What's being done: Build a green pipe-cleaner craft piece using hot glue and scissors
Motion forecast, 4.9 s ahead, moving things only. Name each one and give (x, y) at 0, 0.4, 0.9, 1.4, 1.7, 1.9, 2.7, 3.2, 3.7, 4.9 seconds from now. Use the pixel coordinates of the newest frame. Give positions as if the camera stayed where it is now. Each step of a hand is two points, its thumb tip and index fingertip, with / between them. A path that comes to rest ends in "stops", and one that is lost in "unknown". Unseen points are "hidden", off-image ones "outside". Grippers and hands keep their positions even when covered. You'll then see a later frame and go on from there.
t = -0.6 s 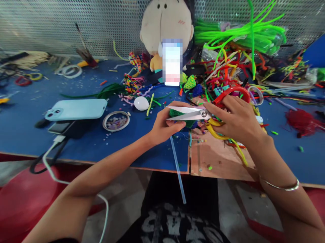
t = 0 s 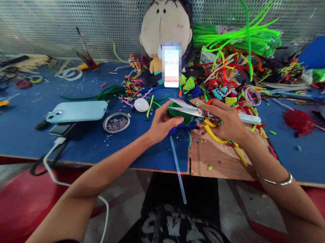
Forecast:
dark green pipe-cleaner cone: (182, 115) (181, 112) (184, 112) (181, 106) (188, 101) (182, 106) (183, 110) (181, 115) (181, 115) (178, 110)
scissors with red and yellow handles: (204, 113) (209, 112) (213, 111) hidden hidden hidden hidden hidden hidden (214, 114)
left hand: (183, 119)/(185, 107) (184, 117)/(185, 109) (188, 114)/(186, 108) (179, 102)/(174, 100) (191, 115)/(182, 94) unknown

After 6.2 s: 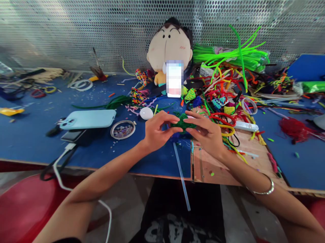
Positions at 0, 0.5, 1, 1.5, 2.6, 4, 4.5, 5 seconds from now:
dark green pipe-cleaner cone: (183, 122) (183, 123) (192, 109) (200, 100) (202, 101) (187, 106) stops
left hand: (184, 131)/(180, 121) (187, 129)/(191, 114) (194, 114)/(201, 106) (202, 106)/(210, 97) (201, 112)/(208, 104) (183, 110)/(190, 101) (184, 113)/(191, 103) (184, 114)/(191, 104)
right hand: (186, 129)/(182, 121) (188, 125)/(185, 118) (120, 164)/(112, 157) (122, 168)/(106, 157) (116, 165)/(117, 163) (107, 165)/(109, 167) (107, 171)/(111, 174) (112, 167)/(116, 170)

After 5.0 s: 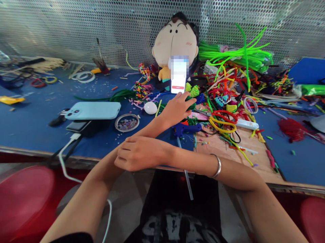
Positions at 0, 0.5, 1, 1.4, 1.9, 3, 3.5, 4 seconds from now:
right hand: (121, 156)/(123, 160) (121, 155)/(121, 158) (121, 158)/(115, 160) (121, 157)/(118, 159) (120, 158)/(119, 160) (115, 153)/(114, 160) (111, 155)/(114, 158) (112, 153)/(114, 156)

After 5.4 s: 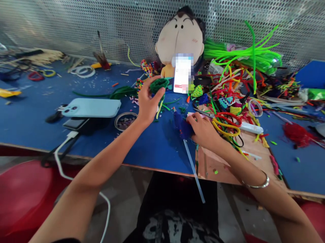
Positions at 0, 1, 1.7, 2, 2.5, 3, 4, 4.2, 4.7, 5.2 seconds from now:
dark green pipe-cleaner cone: hidden (172, 100) (174, 106) (173, 106) (179, 110) (180, 112) (179, 112) (179, 112) (179, 111) (176, 109)
blue hot glue gun: (182, 126) (221, 101) (208, 125) (207, 126) (212, 117) (217, 120) (213, 123) (213, 123) (214, 122) (215, 115)
right hand: (195, 131)/(187, 121) (212, 108)/(208, 111) (201, 126)/(201, 122) (204, 125)/(201, 122) (203, 121)/(205, 115) (208, 121)/(210, 116) (213, 122)/(217, 125) (213, 121)/(218, 126) (213, 121)/(213, 119) (213, 117)/(212, 115)

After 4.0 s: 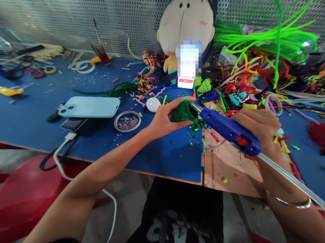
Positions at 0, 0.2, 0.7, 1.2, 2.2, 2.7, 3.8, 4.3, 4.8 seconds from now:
dark green pipe-cleaner cone: (184, 112) (184, 112) (184, 111) (180, 110) (232, 176) (234, 179) (177, 103) (179, 110) (179, 111)
blue hot glue gun: (226, 129) (227, 129) (228, 128) (228, 118) (242, 102) (229, 106) (227, 118) (222, 125) (221, 126)
left hand: (193, 124)/(194, 101) (193, 124)/(194, 101) (194, 123)/(192, 99) (193, 121)/(185, 105) (240, 208)/(238, 182) (243, 212)/(243, 184) (185, 117)/(177, 95) (187, 124)/(181, 104) (188, 125)/(182, 104)
right hand: (227, 128)/(230, 130) (227, 126)/(232, 131) (226, 126)/(225, 122) (226, 119)/(225, 117) (237, 112)/(239, 106) (231, 115)/(231, 104) (211, 122)/(214, 122) (210, 128)/(221, 130) (208, 133)/(222, 131)

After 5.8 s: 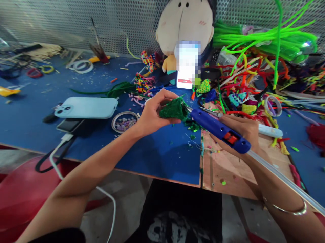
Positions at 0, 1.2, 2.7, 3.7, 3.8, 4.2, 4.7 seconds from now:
left hand: (185, 123)/(178, 100) (181, 122)/(175, 96) (182, 121)/(175, 97) (181, 118)/(170, 96) (182, 121)/(174, 99) (186, 129)/(179, 106) (186, 130)/(180, 106)
right hand: (204, 139)/(218, 134) (206, 136)/(216, 132) (207, 134)/(217, 135) (212, 129)/(214, 125) (211, 131)/(213, 126) (213, 134)/(217, 128) (213, 131)/(223, 134)

